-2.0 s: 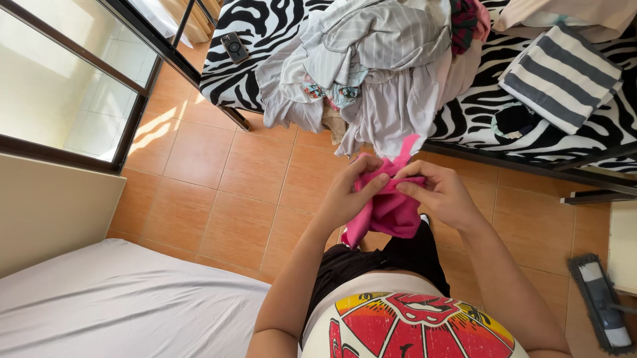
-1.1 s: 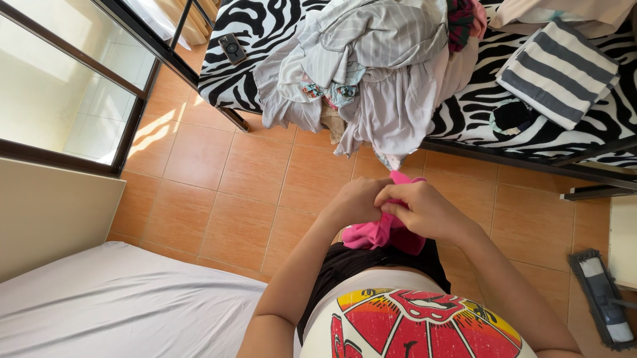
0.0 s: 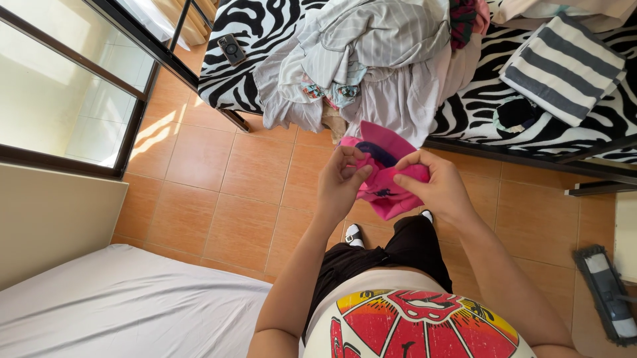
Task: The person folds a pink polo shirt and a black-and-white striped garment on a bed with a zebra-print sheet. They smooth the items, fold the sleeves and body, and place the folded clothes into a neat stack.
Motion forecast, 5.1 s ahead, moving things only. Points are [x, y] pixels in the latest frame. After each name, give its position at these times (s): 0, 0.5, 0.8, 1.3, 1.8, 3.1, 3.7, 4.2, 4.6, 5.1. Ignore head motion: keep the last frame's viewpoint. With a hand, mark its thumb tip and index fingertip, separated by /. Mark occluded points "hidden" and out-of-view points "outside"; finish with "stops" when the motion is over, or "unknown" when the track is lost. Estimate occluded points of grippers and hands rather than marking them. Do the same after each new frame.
pink polo shirt: [385, 179] [393, 199] [391, 198] [390, 184] [392, 190] [386, 175] [389, 183] [387, 195] [394, 186] [393, 195]
left hand: [369, 168]/[361, 158] [380, 171]/[375, 162] [384, 173]/[381, 159] [378, 173]/[382, 155] [388, 173]/[386, 156] [397, 176]/[389, 148] [400, 181]/[380, 156] [397, 184]/[382, 155] [398, 180]/[386, 171] [386, 169]/[389, 176]
right hand: [396, 178]/[398, 170] [395, 176]/[398, 169] [394, 175]/[398, 170] [396, 170]/[400, 166] [397, 166]/[407, 162] [397, 165]/[402, 160] [401, 166]/[411, 158] [400, 169]/[397, 168] [403, 168]/[407, 166] [403, 169]/[408, 167]

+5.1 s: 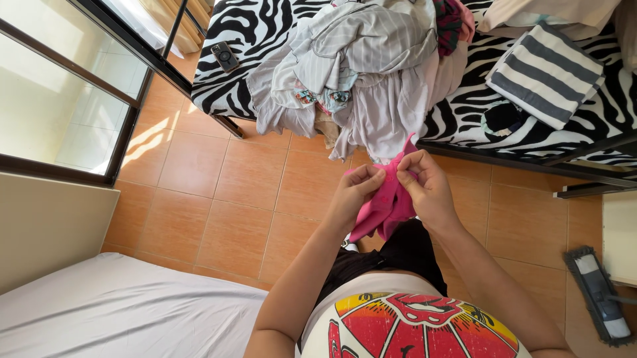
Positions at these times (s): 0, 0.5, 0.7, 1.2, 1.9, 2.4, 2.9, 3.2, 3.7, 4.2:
pink polo shirt: [388, 197] [389, 193] [389, 189] [384, 191] [388, 184] [385, 181] [389, 181] [389, 185] [388, 179] [388, 194]
left hand: [381, 172]/[384, 178] [376, 177]/[373, 152] [377, 178]/[376, 161] [365, 171]/[365, 172] [383, 181]/[383, 179] [380, 177]/[382, 178] [380, 175]/[387, 172] [385, 179]/[387, 174] [396, 183]/[389, 168] [391, 185]/[382, 178]
right hand: [397, 172]/[402, 170] [409, 187]/[412, 185] [406, 180]/[409, 177] [396, 188]/[394, 188] [407, 166]/[403, 166] [398, 171]/[395, 177] [399, 167]/[397, 172] [398, 170]/[395, 176] [399, 170]/[393, 171] [390, 177]/[396, 171]

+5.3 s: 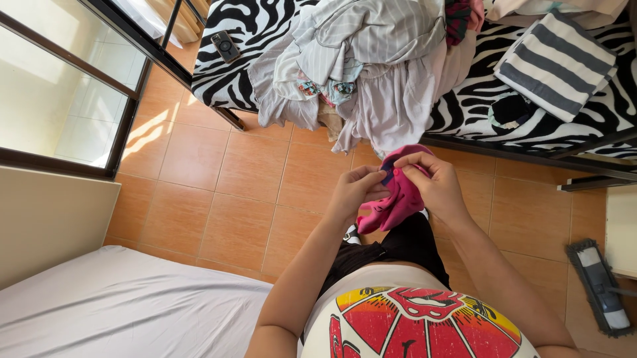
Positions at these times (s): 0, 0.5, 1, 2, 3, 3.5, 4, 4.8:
pink polo shirt: [394, 197] [389, 184] [394, 161] [395, 176] [379, 181] [388, 196] [388, 175] [394, 186]
left hand: [380, 172]/[385, 174] [383, 171]/[386, 177] [387, 168]/[389, 174] [390, 175]/[391, 172] [403, 177]/[386, 166] [394, 184]/[382, 180] [385, 168]/[378, 160] [397, 179]/[387, 165]
right hand: [404, 167]/[398, 167] [399, 169]/[397, 166] [398, 163]/[405, 161] [398, 165]/[402, 164] [400, 158]/[412, 151] [396, 171]/[403, 157] [406, 164]/[416, 140] [405, 164]/[407, 146]

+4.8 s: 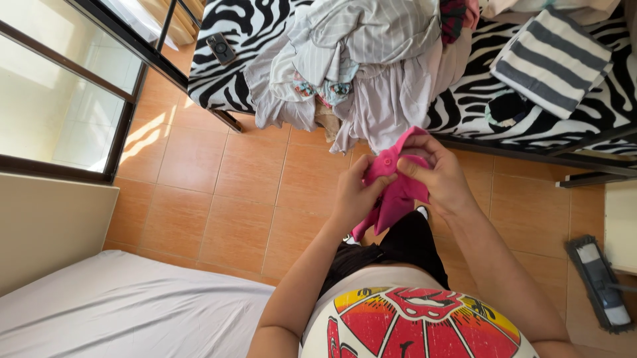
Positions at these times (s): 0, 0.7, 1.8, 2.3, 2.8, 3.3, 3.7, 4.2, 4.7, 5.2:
pink polo shirt: [391, 185] [387, 176] [370, 170] [379, 178] [380, 168] [380, 146] [376, 168] [383, 167] [394, 172] [370, 182]
left hand: [394, 178]/[384, 164] [383, 165]/[367, 182] [352, 152]/[358, 149] [335, 149]/[344, 144] [337, 143]/[350, 136] [411, 169]/[384, 141] [376, 146]/[382, 137] [377, 158]/[370, 140] [371, 164]/[374, 166] [356, 145]/[387, 153]
right hand: [401, 163]/[403, 145] [392, 204]/[385, 193] [398, 160]/[397, 155] [419, 149]/[407, 145] [437, 148]/[417, 145] [420, 125]/[411, 127] [397, 163]/[394, 144] [417, 148]/[412, 154] [428, 132]/[420, 131] [377, 176]/[367, 172]

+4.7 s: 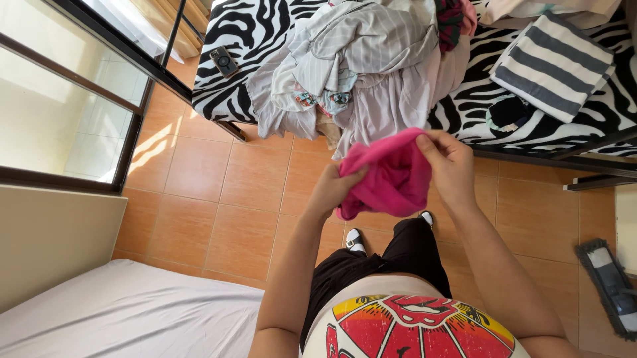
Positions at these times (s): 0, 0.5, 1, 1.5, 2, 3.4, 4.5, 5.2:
pink polo shirt: [388, 177] [366, 186] [359, 173] [393, 178] [370, 195] [359, 160] [392, 19] [389, 20]
left hand: [366, 169]/[369, 171] [350, 150]/[382, 158] [284, 151]/[308, 143] [391, 186]/[380, 169] [376, 176]/[366, 174] [345, 128]/[344, 138] unknown
right hand: [420, 137]/[413, 136] [373, 181]/[364, 177] [442, 140]/[446, 136] [405, 169]/[423, 153] [425, 161]/[426, 153] [406, 168]/[400, 156] [417, 7]/outside [373, 82]/[397, 51]

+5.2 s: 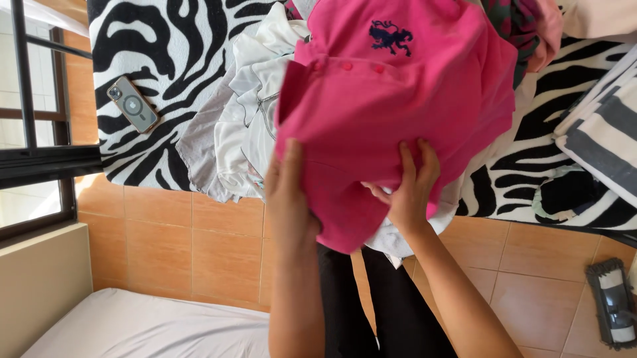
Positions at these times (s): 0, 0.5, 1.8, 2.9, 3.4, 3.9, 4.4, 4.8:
pink polo shirt: [393, 109] [366, 82] [387, 106] [381, 87] [382, 72] [375, 63] [368, 72] [383, 101]
left hand: [294, 143]/[306, 129] [135, 75]/[141, 39] [248, 186]/[252, 167] [244, 160]/[248, 152] [259, 118]/[249, 117] [248, 120]/[266, 120] [227, 129]/[224, 125] [254, 188]/[239, 192]
right hand: [365, 180]/[405, 144] outside [407, 185]/[441, 157] [461, 146]/[455, 139] [456, 96]/[466, 95] [437, 103]/[452, 96] [454, 126]/[445, 134] [463, 178]/[460, 183]

